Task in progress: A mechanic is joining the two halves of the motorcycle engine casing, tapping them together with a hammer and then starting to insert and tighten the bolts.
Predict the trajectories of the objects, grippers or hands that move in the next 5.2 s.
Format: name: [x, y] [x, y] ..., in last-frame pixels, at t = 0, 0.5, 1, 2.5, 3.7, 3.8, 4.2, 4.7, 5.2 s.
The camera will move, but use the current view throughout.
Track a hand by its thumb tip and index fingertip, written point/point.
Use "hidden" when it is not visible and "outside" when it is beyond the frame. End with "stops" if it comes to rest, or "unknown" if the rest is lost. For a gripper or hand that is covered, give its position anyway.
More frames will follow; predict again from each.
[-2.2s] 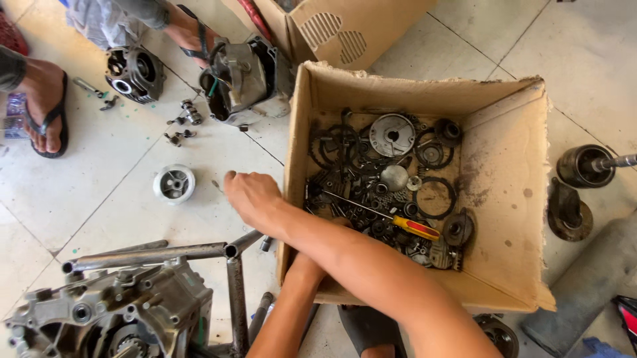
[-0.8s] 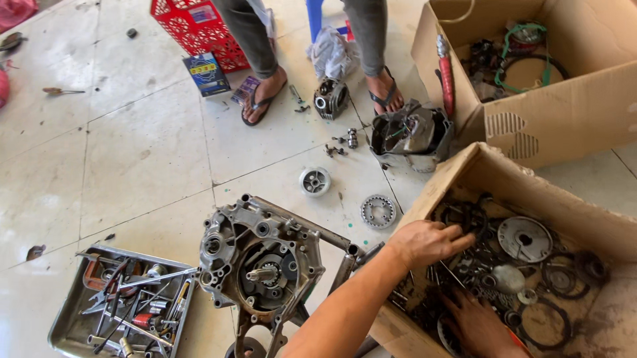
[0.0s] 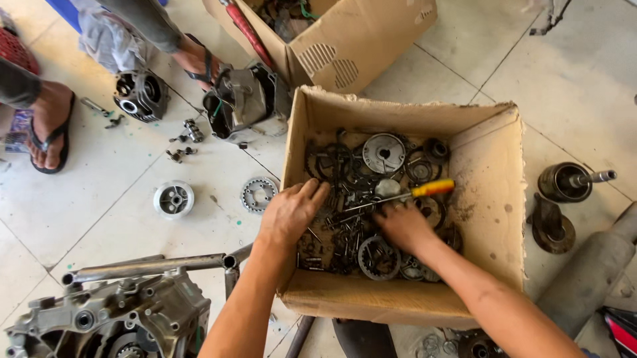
left hand: [314, 204]/[325, 193] [311, 198]/[323, 190] [312, 198]/[324, 188] [354, 218]/[344, 200] [342, 212]/[331, 190] [344, 215]/[332, 190] [345, 213]/[338, 193] [344, 210]/[340, 197] [337, 207]/[330, 195]
right hand: [390, 232]/[380, 224] [381, 230]/[373, 225] [373, 236]/[364, 228] [354, 212]/[351, 204] [374, 223]/[370, 222] [372, 222]/[366, 222] [373, 221]/[363, 221] [374, 216]/[369, 210] [386, 217]/[384, 214]

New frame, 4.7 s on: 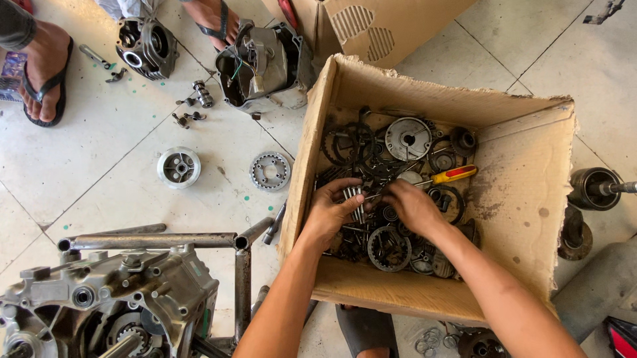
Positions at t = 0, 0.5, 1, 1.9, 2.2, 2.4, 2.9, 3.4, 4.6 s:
bunch of long silver bolts: [353, 196] [348, 194] [345, 194] [346, 193] [347, 193] [346, 193] [347, 189] [346, 181] [360, 202]
left hand: [365, 200]/[360, 186] [356, 196]/[349, 182] [356, 197]/[348, 182] [357, 196]/[350, 182] [356, 195]/[350, 180] [356, 195]/[349, 181] [356, 192]/[350, 176] [356, 190]/[350, 166] [370, 212]/[364, 192]
right hand: [391, 208]/[386, 201] [403, 210]/[400, 206] [411, 228]/[411, 234] [362, 237]/[361, 233] [375, 228]/[372, 218] [373, 224]/[371, 215] [376, 239]/[370, 242] [367, 216]/[363, 207] [374, 201]/[372, 193]

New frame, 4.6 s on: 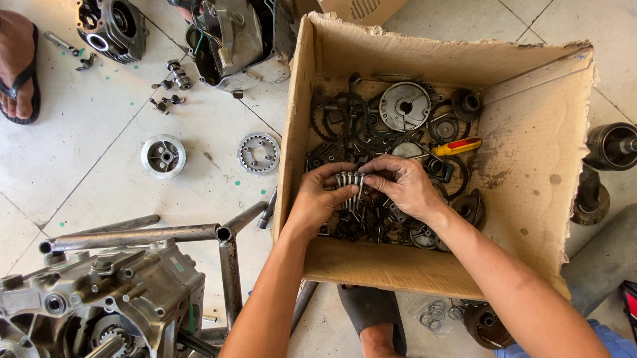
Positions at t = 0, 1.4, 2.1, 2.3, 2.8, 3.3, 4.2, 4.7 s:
bunch of long silver bolts: [349, 183] [339, 182] [351, 194] [354, 196] [354, 196] [347, 184] stops
left hand: [361, 193]/[354, 171] [352, 184]/[350, 169] [330, 158]/[360, 171] [332, 159]/[361, 173] [356, 174]/[363, 174] [359, 192]/[355, 172] stops
right hand: [362, 181]/[361, 173] [393, 192]/[387, 185] [356, 189]/[358, 179] [357, 187]/[358, 179] [358, 186]/[358, 178] [400, 209]/[395, 209] [405, 208]/[402, 209] [396, 218]/[397, 220]

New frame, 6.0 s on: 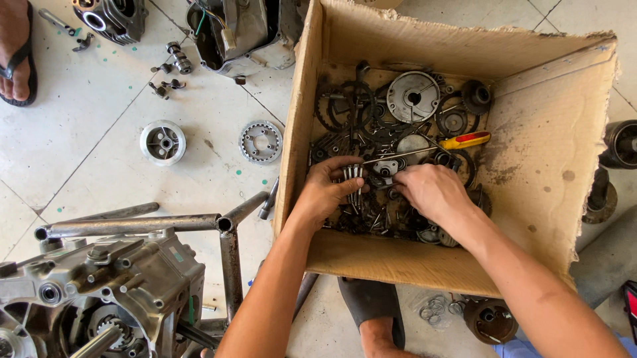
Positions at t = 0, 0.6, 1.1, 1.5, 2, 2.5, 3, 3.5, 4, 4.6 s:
bunch of long silver bolts: [353, 177] [363, 184] [364, 182] [353, 175] [353, 176] [357, 176] [359, 177] [356, 175] [355, 176] [347, 197]
left hand: [368, 186]/[364, 164] [366, 183]/[372, 165] [377, 197]/[374, 168] [363, 188]/[356, 162] [364, 190]/[356, 166] [371, 194]/[363, 163] [373, 195]/[365, 165] [370, 194]/[359, 164] [371, 194]/[360, 164] [368, 221]/[356, 182]
right hand: [405, 195]/[400, 191] [388, 187]/[382, 171] [377, 185]/[380, 175] [393, 211]/[390, 213] [395, 219]/[386, 217] [379, 186]/[378, 171] [372, 185]/[377, 174] [394, 225]/[392, 230] [389, 221]/[380, 216] [374, 206]/[371, 190]

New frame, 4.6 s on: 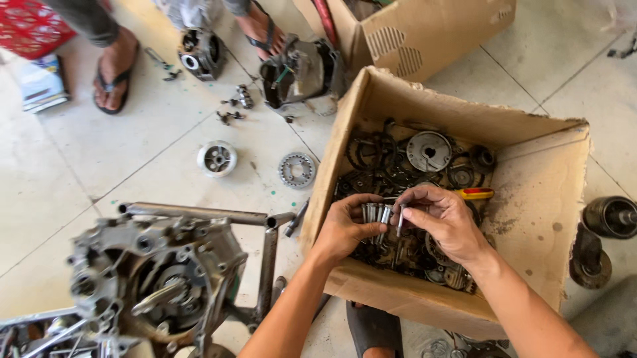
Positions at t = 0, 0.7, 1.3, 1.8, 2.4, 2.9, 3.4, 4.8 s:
bunch of long silver bolts: [375, 214] outside [15, 272] [9, 289] [56, 295] [66, 308] [69, 310] [74, 304]
long silver bolt: hidden hidden hidden hidden [167, 191] [224, 208] hidden [256, 290]
left hand: [391, 235]/[383, 204] outside/[1, 325] [40, 283]/[10, 256] [36, 307]/[10, 266] [71, 323]/[59, 274] [77, 335]/[75, 291] [77, 336]/[75, 288] [81, 319]/[78, 285]
right hand: [399, 218]/[399, 205] [58, 288]/[44, 278] [79, 267]/[71, 256] outside outside [50, 311]/[46, 303] [34, 326]/[42, 318] [125, 342]/[129, 326]

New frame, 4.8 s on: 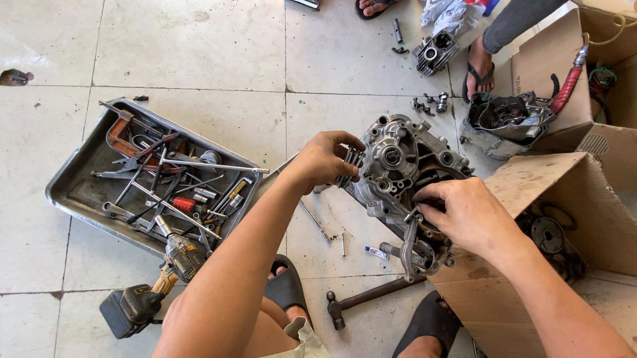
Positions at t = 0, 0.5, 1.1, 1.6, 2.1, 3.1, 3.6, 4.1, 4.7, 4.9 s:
bunch of long silver bolts: [352, 162] [356, 163] [367, 171] [392, 178] [404, 184] [444, 195] [431, 179] [431, 184] [440, 166] [409, 147]
left hand: [355, 176]/[362, 152] [362, 179]/[368, 153] [372, 187]/[379, 161] [389, 197]/[399, 165] [410, 196]/[418, 172] [447, 209]/[457, 174] [441, 187]/[450, 170] [439, 189]/[451, 174] [440, 185]/[446, 155] [414, 162]/[425, 138]
right hand: [424, 213]/[418, 205] [438, 227]/[428, 217] [437, 230]/[421, 221] [429, 196]/[424, 175] [520, 188]/[525, 177] [485, 210]/[477, 196] [517, 176]/[521, 167] [488, 182]/[486, 175] [465, 161]/[460, 155] [486, 132]/[487, 126]

